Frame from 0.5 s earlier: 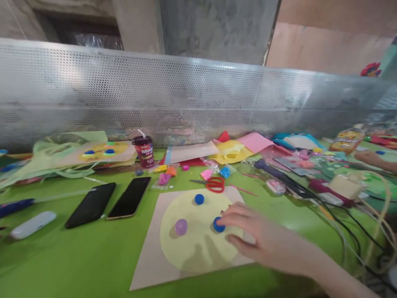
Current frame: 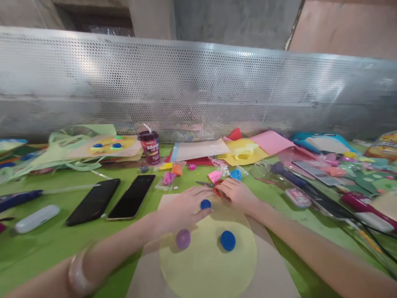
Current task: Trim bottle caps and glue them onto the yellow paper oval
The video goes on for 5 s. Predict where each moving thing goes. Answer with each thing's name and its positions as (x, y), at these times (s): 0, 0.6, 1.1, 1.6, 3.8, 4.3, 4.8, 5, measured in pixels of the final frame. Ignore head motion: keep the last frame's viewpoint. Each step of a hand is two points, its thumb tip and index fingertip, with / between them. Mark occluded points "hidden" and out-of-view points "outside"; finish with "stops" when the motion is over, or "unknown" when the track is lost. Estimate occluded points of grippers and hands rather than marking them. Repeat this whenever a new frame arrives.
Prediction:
red-handled scissors: (215, 187) (215, 187) (215, 187) (216, 188) (218, 174) stops
left hand: (214, 211)/(218, 196) (198, 211)/(208, 196) (200, 216)/(206, 203) (205, 221)/(212, 201) unknown
right hand: (219, 191)/(216, 189) (218, 207)/(207, 191) (212, 208)/(201, 193) (222, 189)/(221, 185) (226, 181)/(223, 175) (227, 181)/(222, 176) (227, 181)/(223, 175) (226, 180)/(223, 173)

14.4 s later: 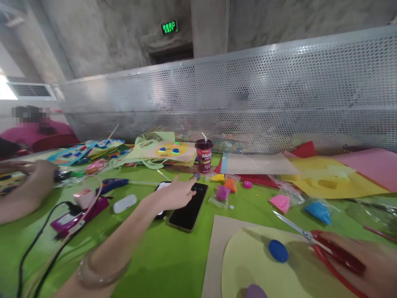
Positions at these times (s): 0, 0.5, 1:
red-handled scissors: (320, 242) (318, 245) (315, 255)
left hand: (194, 190)/(199, 177) (203, 183)/(203, 169) (211, 201)/(209, 187)

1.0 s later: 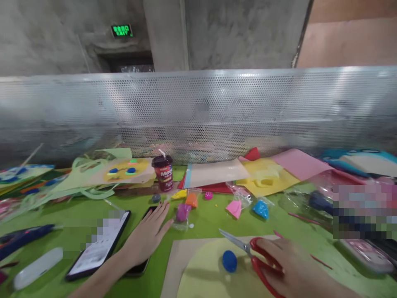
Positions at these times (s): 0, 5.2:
red-handled scissors: (253, 252) (247, 222)
small bag of blue clay: (261, 209) (253, 212)
right hand: (256, 256)/(255, 256) (258, 205)/(254, 203)

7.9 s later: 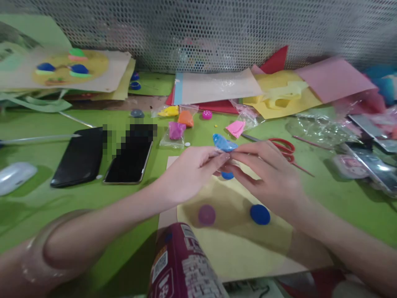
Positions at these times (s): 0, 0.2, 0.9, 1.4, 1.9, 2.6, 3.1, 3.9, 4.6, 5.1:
small bag of blue clay: (225, 144) (225, 141) (225, 155) (218, 145) (215, 148) (220, 148) (222, 152) (223, 161) stops
left hand: (233, 156)/(237, 169) (232, 155)/(237, 167) (232, 155)/(233, 177) (228, 158)/(220, 177) (227, 156)/(224, 178) (228, 160)/(222, 178) (224, 171)/(216, 181) (228, 167)/(230, 144) (227, 169)/(227, 147) (228, 171)/(232, 152)
right hand: (233, 167)/(229, 158) (235, 163)/(230, 156) (237, 167)/(233, 164) (234, 166)/(230, 165) (231, 165)/(228, 168) (233, 162)/(232, 165) (237, 166)/(236, 165) (241, 155)/(241, 154) (238, 154)/(239, 157) (236, 160)/(236, 160)

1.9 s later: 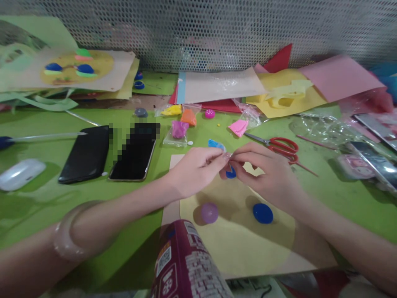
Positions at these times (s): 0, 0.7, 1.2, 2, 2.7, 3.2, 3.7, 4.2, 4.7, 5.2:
small bag of blue clay: (218, 147) (223, 146) (225, 151) (226, 159) (225, 159) (225, 160) (223, 158) (224, 157) (225, 160) (223, 164)
left hand: (230, 155)/(227, 176) (231, 158)/(225, 176) (226, 169)/(219, 179) (231, 166)/(233, 143) (230, 168)/(229, 146) (231, 169)/(235, 151) (230, 167)/(234, 145) (225, 163)/(237, 145) (229, 160)/(233, 142) (231, 150)/(232, 165)
right hand: (234, 163)/(231, 167) (236, 161)/(235, 164) (240, 165)/(239, 164) (244, 154)/(244, 153) (241, 153)/(242, 155) (239, 158)/(239, 158) (245, 153)/(243, 158) (244, 153)/(236, 156) (240, 159)/(232, 154) (239, 161)/(230, 155)

